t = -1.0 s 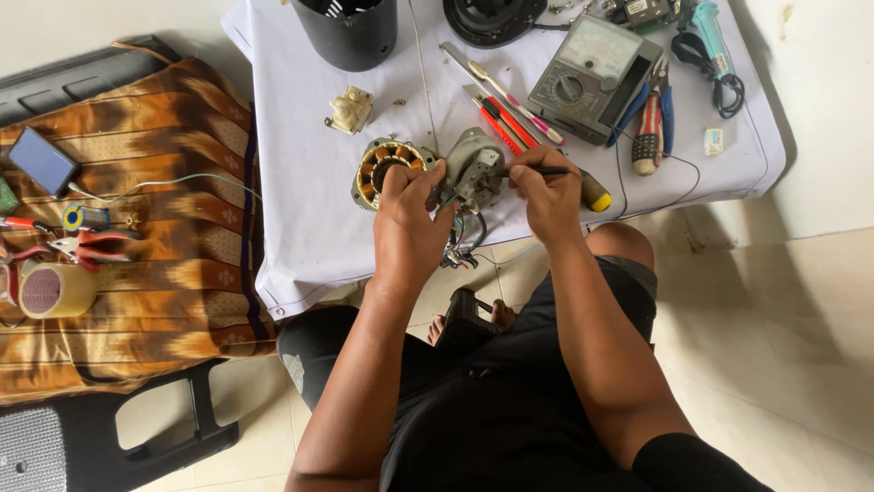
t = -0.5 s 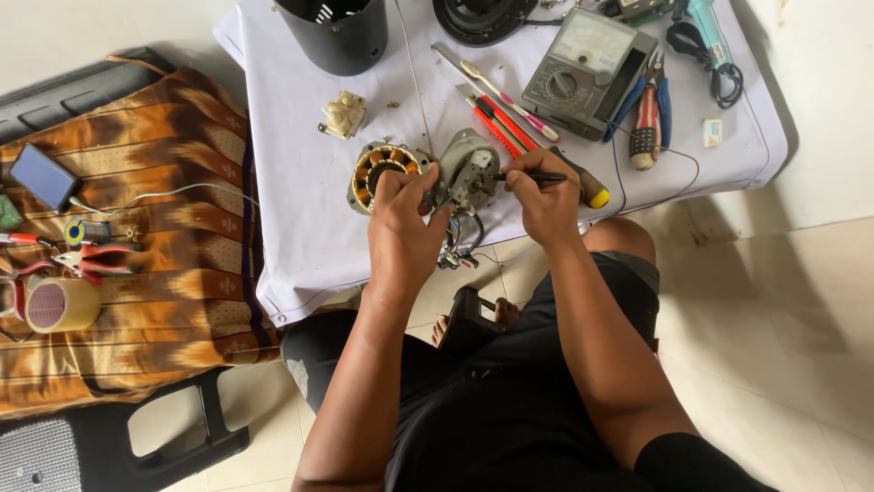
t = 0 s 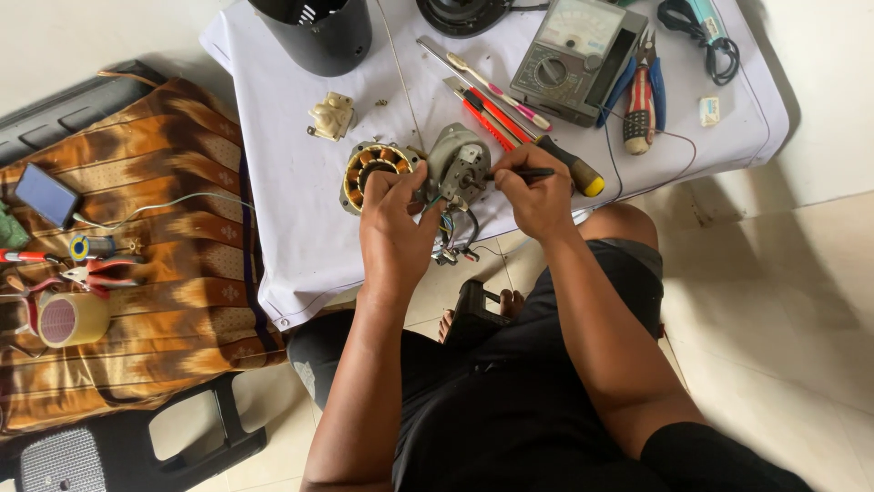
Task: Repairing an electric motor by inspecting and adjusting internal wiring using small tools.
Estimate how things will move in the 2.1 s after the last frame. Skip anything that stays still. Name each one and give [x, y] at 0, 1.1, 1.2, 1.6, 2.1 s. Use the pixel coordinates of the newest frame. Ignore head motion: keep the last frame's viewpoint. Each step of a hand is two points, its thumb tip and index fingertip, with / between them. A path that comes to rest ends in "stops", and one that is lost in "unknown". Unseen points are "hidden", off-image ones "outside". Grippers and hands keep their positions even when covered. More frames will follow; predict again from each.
thin black hand tool: [523, 172] [521, 178] [517, 186] [495, 227] [492, 219]
right hand: [495, 172]/[493, 170] [498, 173]/[496, 169] [498, 181]/[496, 176] [475, 217]/[476, 211] [472, 207]/[473, 196]

